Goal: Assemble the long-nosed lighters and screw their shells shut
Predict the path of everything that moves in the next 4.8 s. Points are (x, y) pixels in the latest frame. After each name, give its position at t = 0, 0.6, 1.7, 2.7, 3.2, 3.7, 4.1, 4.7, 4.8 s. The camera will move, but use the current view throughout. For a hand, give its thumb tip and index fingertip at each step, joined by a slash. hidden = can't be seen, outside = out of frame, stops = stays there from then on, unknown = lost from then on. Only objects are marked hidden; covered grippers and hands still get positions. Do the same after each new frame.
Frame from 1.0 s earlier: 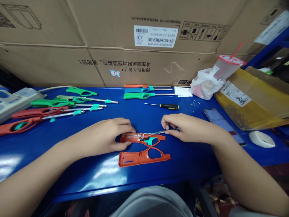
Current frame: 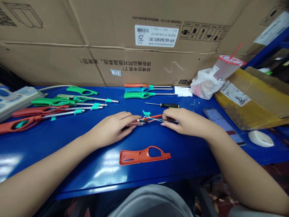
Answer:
lighter mechanism with gas tank, wires and metal nozzle: (158, 120) (158, 127) (156, 129) (156, 133) (151, 134) (149, 136) (156, 135) stops
turquoise lighter trigger: (146, 113) (146, 113) (161, 119) stops
left hand: (134, 126)/(141, 119) (134, 127)/(136, 126) (136, 129)/(141, 121) (137, 133)/(139, 131) (139, 135)/(141, 135) (140, 140)/(142, 137) (133, 130)/(135, 127) (135, 133)/(135, 131) (136, 137)/(136, 133)
right hand: (163, 123)/(167, 124) (162, 125)/(163, 125) (162, 119)/(159, 120) (159, 135)/(161, 134) (151, 136)/(150, 135) (151, 140)/(151, 142) (162, 136)/(163, 134) (165, 136)/(168, 136) (164, 136)/(168, 135)

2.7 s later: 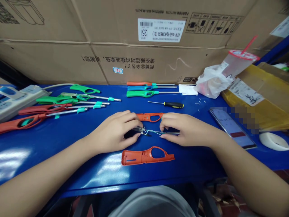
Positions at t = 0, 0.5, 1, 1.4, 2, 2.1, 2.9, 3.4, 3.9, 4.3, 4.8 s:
orange lighter shell half: (147, 156) (147, 156) (147, 156) (147, 156) (147, 156) (147, 156) (147, 156) (149, 147) (145, 138) (144, 133) (146, 134)
lighter mechanism with gas tank, wires and metal nozzle: (160, 133) (154, 135) (152, 136) (160, 136) (161, 135) (161, 135) (160, 132) (160, 128) (160, 125) stops
left hand: (139, 133)/(141, 130) (142, 135)/(143, 135) (143, 140)/(144, 137) (135, 130)/(138, 126) (138, 133)/(137, 131) (138, 137)/(138, 133) (137, 147)/(136, 137) (134, 150)/(136, 144) (133, 143)/(132, 140) (136, 138)/(133, 130) (133, 126)/(133, 124)
right hand: (162, 136)/(165, 134) (154, 137)/(153, 135) (154, 140)/(154, 143) (166, 136)/(166, 135) (168, 137)/(172, 136) (167, 136)/(172, 135) (166, 137)/(172, 134) (169, 128)/(169, 129) (166, 125)/(167, 125) (165, 125)/(164, 123) (166, 125)/(165, 125)

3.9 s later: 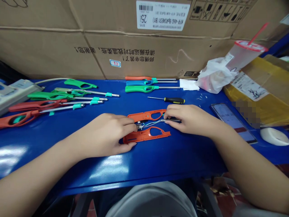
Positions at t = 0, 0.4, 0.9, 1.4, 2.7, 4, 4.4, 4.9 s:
orange lighter shell half: (145, 135) (144, 130) (146, 130) (145, 132) (144, 128) (143, 127) (141, 128) (144, 134)
lighter mechanism with gas tank, wires and metal nozzle: (160, 121) (160, 120) (160, 121) (160, 121) (160, 124) (161, 126) (162, 126) (165, 132)
turquoise lighter trigger: (167, 115) (167, 115) (167, 115) (167, 115) (167, 115) (167, 115) (169, 112) (172, 108)
left hand: (133, 140)/(131, 137) (135, 135)/(133, 127) (133, 123)/(132, 121) (131, 119)/(131, 119) (134, 133)/(137, 124) (135, 131)/(142, 121) (135, 133)/(141, 126) (136, 139)/(145, 130)
right hand: (167, 121)/(168, 122) (166, 121)/(164, 119) (167, 121)/(166, 121) (166, 120)/(166, 122) (166, 123)/(168, 125) (168, 125)/(171, 129) (170, 113)/(168, 112) (171, 110)/(171, 111)

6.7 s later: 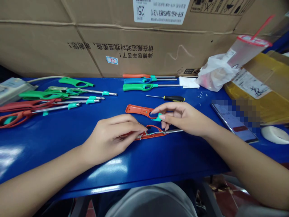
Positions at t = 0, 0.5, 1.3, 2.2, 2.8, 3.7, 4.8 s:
turquoise lighter trigger: (158, 118) (160, 116) (158, 119) (156, 123) (154, 128) stops
left hand: (140, 131)/(147, 133) (142, 131)/(148, 132) (145, 130)/(147, 127) (146, 130)/(147, 127) (145, 130)/(147, 129) stops
right hand: (157, 120)/(152, 115) (156, 121)/(159, 111) (156, 121)/(160, 110) (156, 129)/(153, 122) (154, 131)/(151, 128) (153, 128)/(153, 127) (156, 131)/(151, 129)

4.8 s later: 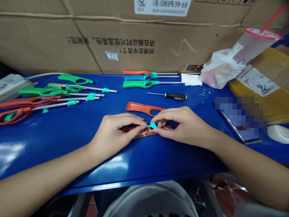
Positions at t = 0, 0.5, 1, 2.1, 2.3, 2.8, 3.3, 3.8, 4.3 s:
left hand: (144, 126)/(147, 127) (147, 137)/(153, 127) (142, 135)/(152, 127) (143, 137)/(154, 127) (145, 138)/(153, 132) (143, 136)/(155, 133) (149, 138)/(153, 135) (147, 133)/(151, 133) (145, 133)/(150, 132)
right hand: (157, 129)/(152, 127) (156, 131)/(153, 129) (156, 129)/(153, 129) (164, 130)/(163, 135) (164, 129)/(163, 135) (165, 129)/(164, 136) (165, 129)/(164, 136) (162, 129)/(162, 136) (164, 132)/(167, 133)

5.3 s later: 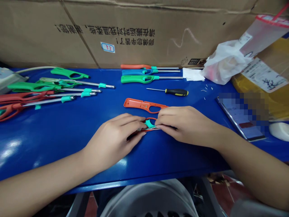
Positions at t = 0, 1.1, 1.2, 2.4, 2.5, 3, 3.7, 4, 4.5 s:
turquoise lighter trigger: (150, 124) (150, 124) (150, 124) (156, 123) stops
left hand: (144, 132)/(148, 130) (143, 132)/(146, 127) (144, 133)/(146, 127) (141, 131)/(150, 122) (141, 131)/(148, 124) (142, 131)/(151, 122) stops
right hand: (159, 125)/(159, 130) (161, 126)/(161, 131) (161, 127)/(161, 131) (160, 127)/(163, 129) (160, 126)/(163, 129) (160, 124)/(161, 127) (157, 122)/(157, 120) (159, 126)/(158, 123) (157, 126)/(156, 119)

